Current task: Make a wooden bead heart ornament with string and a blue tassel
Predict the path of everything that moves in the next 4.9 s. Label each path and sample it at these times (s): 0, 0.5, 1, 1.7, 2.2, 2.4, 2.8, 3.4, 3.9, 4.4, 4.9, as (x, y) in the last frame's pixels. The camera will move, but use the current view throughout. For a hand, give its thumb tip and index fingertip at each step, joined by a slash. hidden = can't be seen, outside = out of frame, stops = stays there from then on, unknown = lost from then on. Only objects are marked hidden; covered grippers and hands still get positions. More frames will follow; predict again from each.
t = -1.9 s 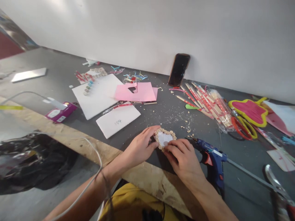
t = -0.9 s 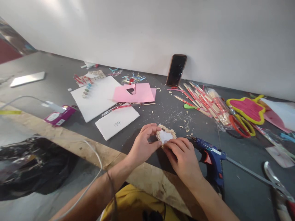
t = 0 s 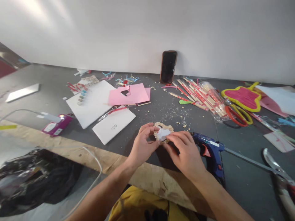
wooden bead heart: (163, 133) (161, 131) (165, 131) (158, 131) (156, 139) stops
patterned white paper heart: (163, 134) (160, 132) (162, 137) (165, 149) (170, 162) (171, 166) (174, 167) hidden hidden hidden (167, 165)
left hand: (160, 141)/(159, 131) (156, 139)/(153, 128) (156, 138)/(153, 126) (151, 137)/(148, 124) (151, 146)/(150, 134) (150, 148)/(152, 137) (143, 147)/(152, 136) (148, 146)/(153, 146) (148, 146)/(153, 146) (148, 147)/(152, 148) (149, 150)/(155, 147)
right hand: (168, 143)/(167, 138) (181, 135)/(179, 125) (171, 140)/(173, 124) (170, 145)/(168, 143) (173, 148)/(171, 141) (175, 151)/(173, 151) (180, 156)/(174, 154) (159, 152)/(156, 151) (158, 150)/(155, 147) (156, 150)/(154, 148) (163, 153)/(160, 147)

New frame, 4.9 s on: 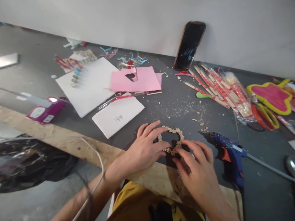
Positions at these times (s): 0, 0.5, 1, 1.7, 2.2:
right hand: (179, 156)/(176, 149) (177, 153)/(173, 152) (191, 154)/(191, 144) (173, 153)/(170, 149) (189, 162)/(190, 151)

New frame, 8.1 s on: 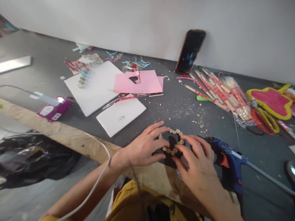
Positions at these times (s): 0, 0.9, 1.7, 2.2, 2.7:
left hand: (164, 154)/(168, 148) (167, 151)/(169, 150) (164, 149)/(162, 128) (164, 150)/(163, 130) (179, 157)/(176, 144)
right hand: (177, 153)/(176, 148) (177, 152)/(173, 150) (181, 154)/(185, 146) (181, 152)/(184, 144) (187, 145)/(183, 139)

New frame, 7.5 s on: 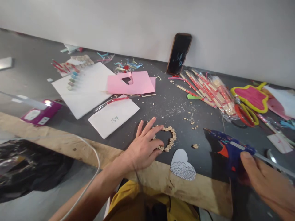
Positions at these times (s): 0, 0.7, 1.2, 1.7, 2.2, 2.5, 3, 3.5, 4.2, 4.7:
blue hot glue gun: (234, 149) (228, 149) stops
left hand: (159, 148)/(162, 148) (158, 147)/(162, 148) (159, 147)/(161, 148) (157, 148)/(165, 140) (152, 145)/(155, 147) (151, 149)/(154, 153) (158, 157)/(155, 161) (160, 162)/(162, 150) (162, 163)/(162, 150) (159, 158)/(162, 145)
right hand: (246, 155)/(245, 163) (171, 147)/(167, 146) (169, 147)/(166, 146) (169, 148)/(167, 145) (171, 150)/(168, 143) (182, 149)/(179, 141) (182, 164)/(177, 156) (177, 161)/(170, 153) (174, 160)/(167, 151) (176, 154)/(172, 147)

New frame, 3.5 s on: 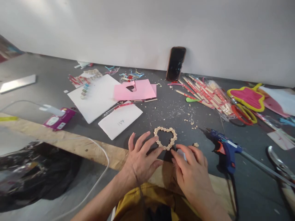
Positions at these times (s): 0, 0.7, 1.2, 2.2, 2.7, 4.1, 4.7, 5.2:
left hand: (162, 159)/(164, 149) (164, 160)/(164, 148) (161, 155)/(164, 143) (159, 142)/(159, 127) (160, 140)/(161, 129) (163, 148)/(161, 127) (163, 148)/(161, 127) (164, 147)/(165, 128)
right hand: (178, 158)/(172, 151) (176, 157)/(169, 149) (177, 152)/(173, 145) (172, 145)/(169, 129) (177, 142)/(174, 132) (178, 137)/(174, 128) (175, 138)/(172, 129) (188, 134)/(184, 123)

